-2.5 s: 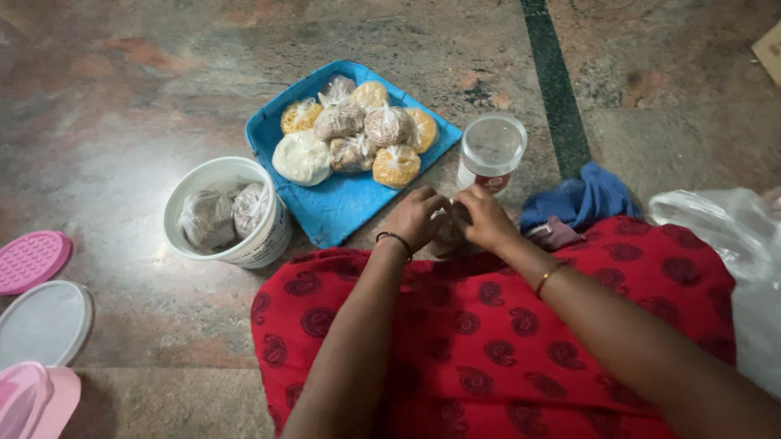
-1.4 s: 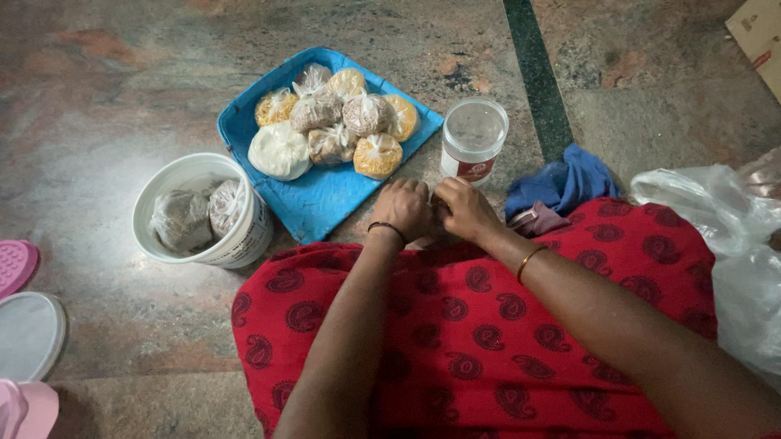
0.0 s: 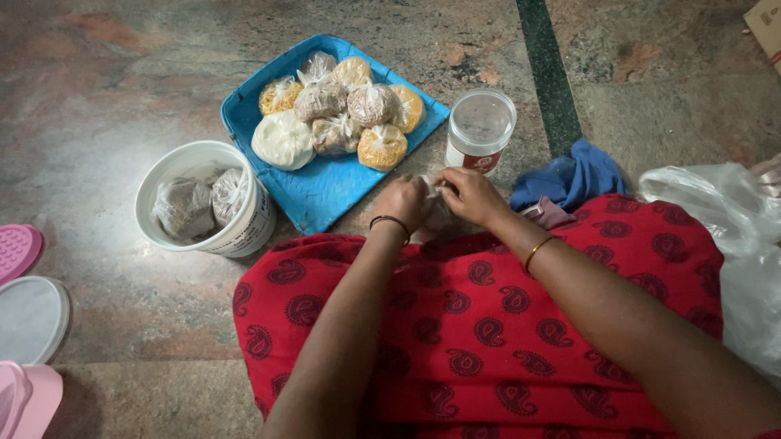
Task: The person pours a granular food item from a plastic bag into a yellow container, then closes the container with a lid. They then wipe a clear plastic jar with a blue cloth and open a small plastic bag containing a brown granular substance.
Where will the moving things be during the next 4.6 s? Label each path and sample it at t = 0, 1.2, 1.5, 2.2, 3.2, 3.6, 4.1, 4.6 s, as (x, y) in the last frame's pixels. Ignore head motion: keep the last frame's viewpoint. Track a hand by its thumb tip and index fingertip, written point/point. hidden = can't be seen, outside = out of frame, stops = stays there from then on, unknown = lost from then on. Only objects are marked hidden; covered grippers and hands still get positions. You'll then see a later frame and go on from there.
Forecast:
small plastic bag of brown grains: (436, 215) (429, 197) (422, 201) (430, 201) (427, 201) (424, 198) (427, 194) (423, 199)
left hand: (429, 197)/(420, 190) (408, 178)/(402, 171) (407, 177)/(402, 169) (427, 185)/(424, 166) (420, 173)/(406, 183) (381, 151)/(375, 147) (395, 161)/(394, 159) (412, 183)/(398, 140)
right hand: (444, 191)/(436, 180) (454, 173)/(446, 159) (431, 182)/(430, 171) (438, 180)/(432, 165) (464, 186)/(452, 180) (471, 151)/(461, 145) (443, 149)/(446, 150) (436, 191)/(429, 161)

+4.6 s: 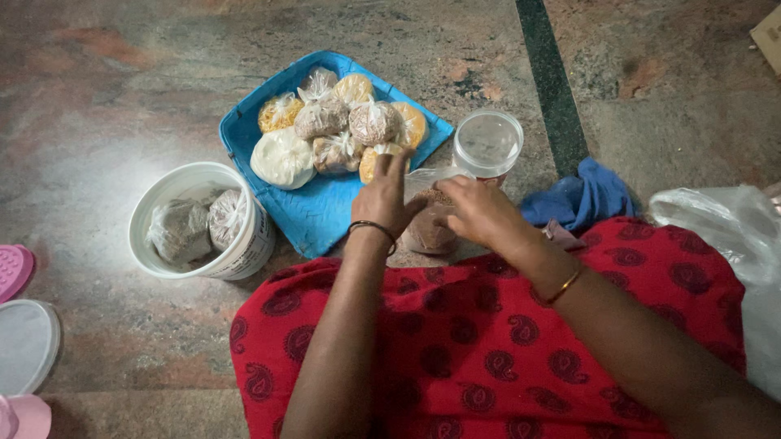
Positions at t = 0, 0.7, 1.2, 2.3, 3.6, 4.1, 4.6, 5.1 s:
small plastic bag of brown grains: (431, 222) (427, 226) (424, 230) (420, 214) (419, 218) (413, 239) (414, 244) (370, 160)
left hand: (420, 205)/(406, 160) (395, 189)/(389, 187) (411, 197)/(402, 195) (401, 226)/(403, 200) (400, 228)/(399, 174) (393, 208)/(396, 206) (399, 207)/(383, 187) (282, 219)/(332, 155)
right hand: (444, 214)/(438, 183) (450, 237)/(443, 231) (457, 232)/(437, 225) (455, 226)/(439, 210) (459, 208)/(455, 202) (411, 234)/(399, 199) (417, 211)/(417, 207) (355, 88)/(372, 98)

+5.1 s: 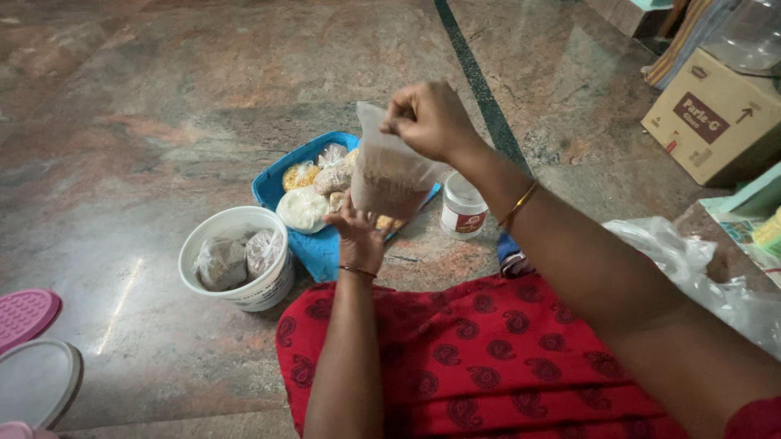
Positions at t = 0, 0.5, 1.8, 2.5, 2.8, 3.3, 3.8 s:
small plastic bag of brown grains: (392, 171) (372, 188) (374, 191) (390, 185) (390, 190) (391, 186) (402, 195)
left hand: (322, 222)/(351, 185) (324, 220)/(351, 182) (328, 217)/(355, 187) (345, 209)/(378, 180) (340, 214)/(373, 186) (349, 205)/(376, 182) (360, 201)/(394, 184)
right hand: (384, 126)/(395, 131) (384, 115)/(384, 123) (422, 160)/(415, 155) (432, 152)/(434, 153) (438, 137)/(442, 135) (408, 149)/(412, 146) (405, 169)/(409, 159)

